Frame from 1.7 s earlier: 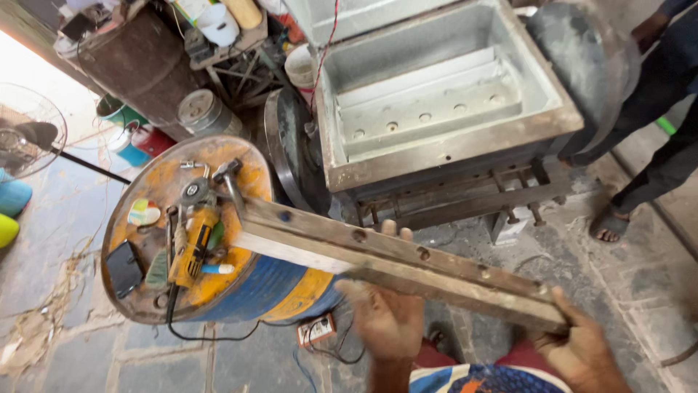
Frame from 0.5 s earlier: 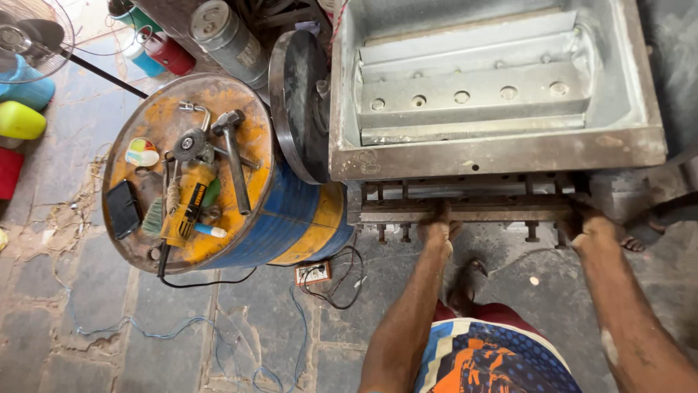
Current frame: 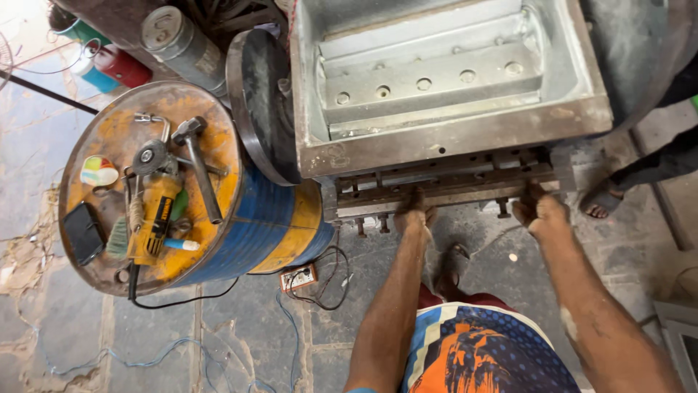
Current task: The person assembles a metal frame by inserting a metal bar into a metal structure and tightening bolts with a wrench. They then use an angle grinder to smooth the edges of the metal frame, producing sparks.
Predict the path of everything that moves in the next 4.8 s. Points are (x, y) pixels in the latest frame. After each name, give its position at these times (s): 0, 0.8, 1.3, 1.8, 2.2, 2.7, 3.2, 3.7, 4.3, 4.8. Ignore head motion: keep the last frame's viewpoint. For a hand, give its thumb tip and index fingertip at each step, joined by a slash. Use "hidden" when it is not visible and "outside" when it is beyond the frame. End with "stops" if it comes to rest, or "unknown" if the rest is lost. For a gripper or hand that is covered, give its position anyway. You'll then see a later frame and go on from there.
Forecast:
left hand: (420, 192)/(417, 195) (419, 195)/(420, 203) (418, 195)/(418, 201) (422, 198)/(420, 206) (428, 220)/(436, 184) (419, 210)/(434, 183) (419, 210)/(429, 184) (422, 203)/(427, 182) (436, 211)/(431, 182) (436, 211)/(432, 181)
right hand: (533, 183)/(527, 186) (508, 183)/(502, 189) (502, 188)/(496, 196) (508, 188)/(513, 198) (461, 222)/(453, 182) (469, 194)/(464, 190) (465, 201)/(448, 180) (454, 207)/(446, 177) (450, 203)/(446, 179) (453, 200)/(449, 180)

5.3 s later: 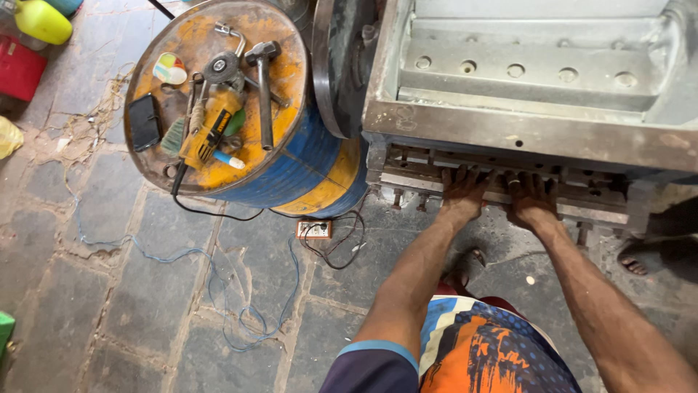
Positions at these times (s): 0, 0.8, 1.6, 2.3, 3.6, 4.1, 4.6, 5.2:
right hand: (501, 201)/(508, 176) (500, 214)/(518, 169) (512, 194)/(518, 164) (509, 200)/(512, 168) (507, 210)/(504, 180) (506, 210)/(509, 180) (509, 209)/(512, 184) (504, 212)/(514, 183)

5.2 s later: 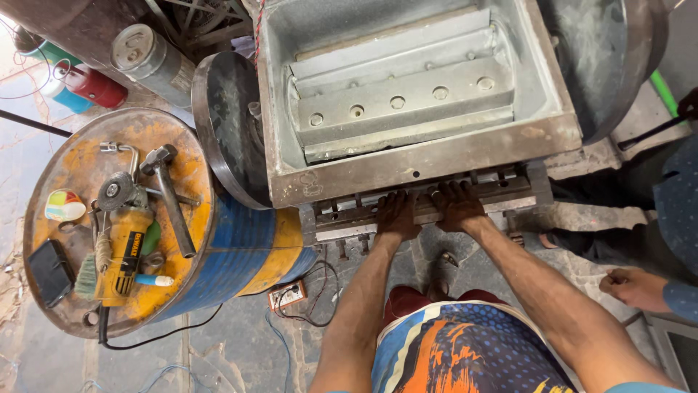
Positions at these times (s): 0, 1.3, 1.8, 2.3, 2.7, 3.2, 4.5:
long metal bar with holes: (424, 211) (427, 210) (428, 210) (427, 209) (428, 212) (431, 203) (432, 199)
left hand: (420, 229)/(414, 191) (424, 230)/(416, 187) (423, 229)/(416, 188) (424, 233)/(416, 187) (424, 235)/(419, 190) (424, 222)/(421, 183) (415, 214)/(418, 179)
right hand: (435, 222)/(434, 192) (436, 221)/(436, 190) (438, 224)/(436, 190) (439, 229)/(437, 189) (442, 227)/(439, 196) (446, 213)/(435, 184) (442, 215)/(442, 180)

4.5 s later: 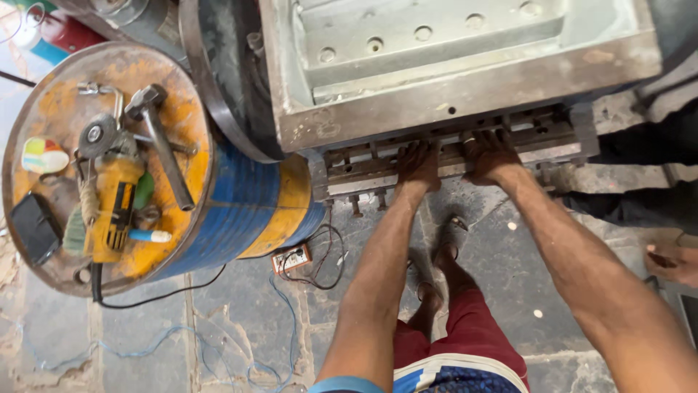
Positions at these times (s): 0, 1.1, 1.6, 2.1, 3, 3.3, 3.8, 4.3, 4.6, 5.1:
right hand: (462, 179)/(463, 139) (468, 171)/(463, 138) (467, 168)/(466, 138) (462, 184)/(462, 149) (462, 172)/(457, 148) (461, 168)/(456, 146) (470, 178)/(457, 151) (471, 177)/(461, 148) (470, 179)/(460, 147) (549, 145)/(548, 145)

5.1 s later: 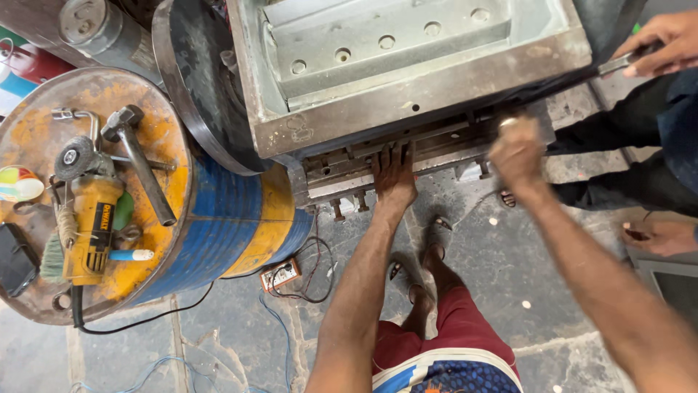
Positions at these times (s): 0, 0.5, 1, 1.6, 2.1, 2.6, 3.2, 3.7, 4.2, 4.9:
right hand: (508, 137)/(506, 138) (531, 135)/(532, 126) (489, 167)/(487, 134) (477, 157)/(482, 138) (474, 157)/(479, 136) (472, 158)/(478, 138) (473, 161)/(478, 141) (478, 167)/(481, 142) (479, 157)/(481, 138) (567, 114)/(580, 103)

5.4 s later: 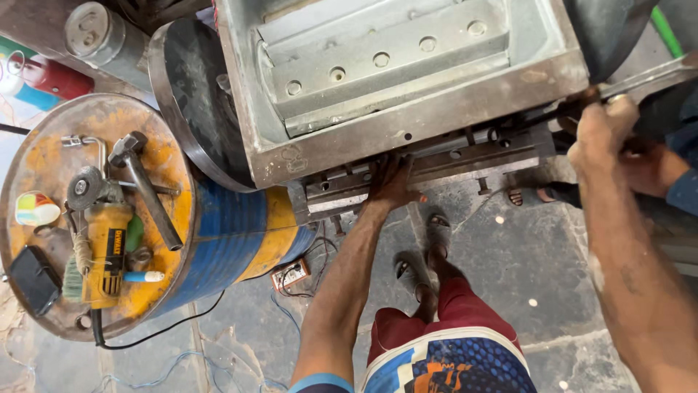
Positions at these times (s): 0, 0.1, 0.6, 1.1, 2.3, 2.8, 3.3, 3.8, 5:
long metal bar with holes: (420, 175) (419, 175) (415, 243) (409, 300) (404, 317) (401, 324) (410, 322) (409, 333) (410, 325)
long ring wrench: (598, 96) (592, 107) (603, 211) (504, 238) (436, 155) (427, 163) (428, 155) (419, 139) (460, 125)
left hand: (424, 200)/(408, 153) (423, 202)/(408, 154) (410, 263)/(404, 229) (416, 312)/(414, 278) (403, 337)/(400, 302) (405, 345)/(399, 307) (416, 341)/(410, 303) (413, 351)/(411, 314) (413, 344)/(409, 306)
right hand: (586, 92)/(588, 89) (585, 98)/(587, 91) (595, 148)/(596, 148) (498, 195)/(502, 195) (441, 157)/(437, 157) (441, 164)/(444, 159) (454, 151)/(450, 142) (444, 132)/(437, 129) (459, 134)/(461, 130)

